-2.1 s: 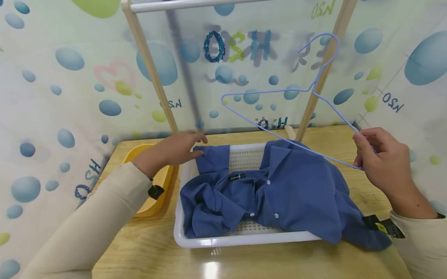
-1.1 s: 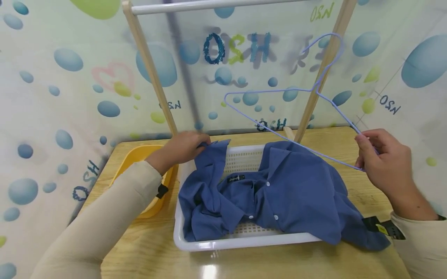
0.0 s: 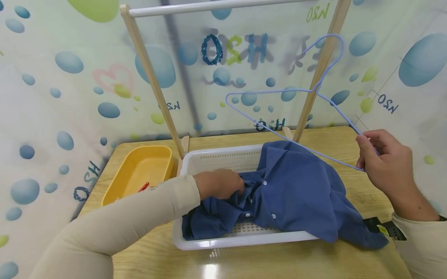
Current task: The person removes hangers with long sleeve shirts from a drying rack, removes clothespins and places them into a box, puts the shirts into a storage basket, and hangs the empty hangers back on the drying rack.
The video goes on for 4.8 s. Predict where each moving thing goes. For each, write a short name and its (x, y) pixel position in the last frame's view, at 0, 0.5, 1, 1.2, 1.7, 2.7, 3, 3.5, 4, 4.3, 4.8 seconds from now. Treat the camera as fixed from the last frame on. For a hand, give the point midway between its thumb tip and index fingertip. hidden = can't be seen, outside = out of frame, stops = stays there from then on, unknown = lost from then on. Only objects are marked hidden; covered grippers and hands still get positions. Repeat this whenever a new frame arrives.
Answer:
dark blue long sleeve shirt: (290, 194) (291, 193) (298, 194) (314, 198) (305, 171) (304, 167) (309, 203) (303, 192) (279, 181) (263, 184) (265, 195)
light blue wire hanger: (308, 109) (309, 109) (315, 104) (316, 103) (317, 104) (316, 107) (316, 108) (319, 106) stops
left hand: (232, 194) (234, 203) (283, 185) (312, 198) (326, 211) (316, 195) (314, 193) (303, 167) (281, 146) (260, 149) (263, 173)
right hand: (355, 139) (356, 138) (362, 134) stops

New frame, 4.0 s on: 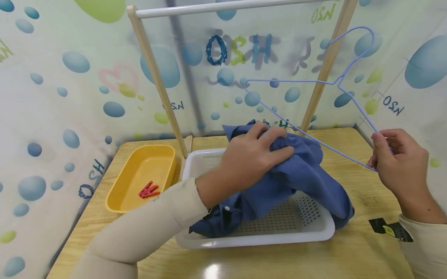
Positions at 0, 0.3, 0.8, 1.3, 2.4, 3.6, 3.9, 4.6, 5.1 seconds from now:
dark blue long sleeve shirt: (283, 182) (267, 185) (268, 196) (266, 198) (264, 207) (262, 199) (258, 194) (252, 172) (258, 210)
left hand: (285, 147) (264, 149) (266, 174) (264, 185) (291, 182) (298, 163) (276, 155) (279, 197) (290, 192)

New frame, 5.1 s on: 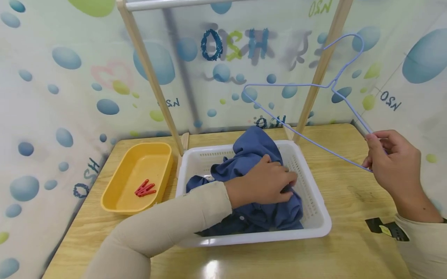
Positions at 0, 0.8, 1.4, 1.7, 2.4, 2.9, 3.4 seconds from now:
dark blue long sleeve shirt: (255, 208) (254, 192) (254, 194) (254, 200) (255, 201) (254, 196) (254, 196)
light blue wire hanger: (320, 107) (325, 106) (325, 107) (323, 108) (319, 106) (320, 83) (317, 55)
left hand: (287, 190) (252, 144) (259, 156) (259, 170) (262, 175) (262, 161) (241, 152)
right hand: (364, 138) (368, 138) (368, 138) (366, 139) (363, 138) (369, 116) (363, 86)

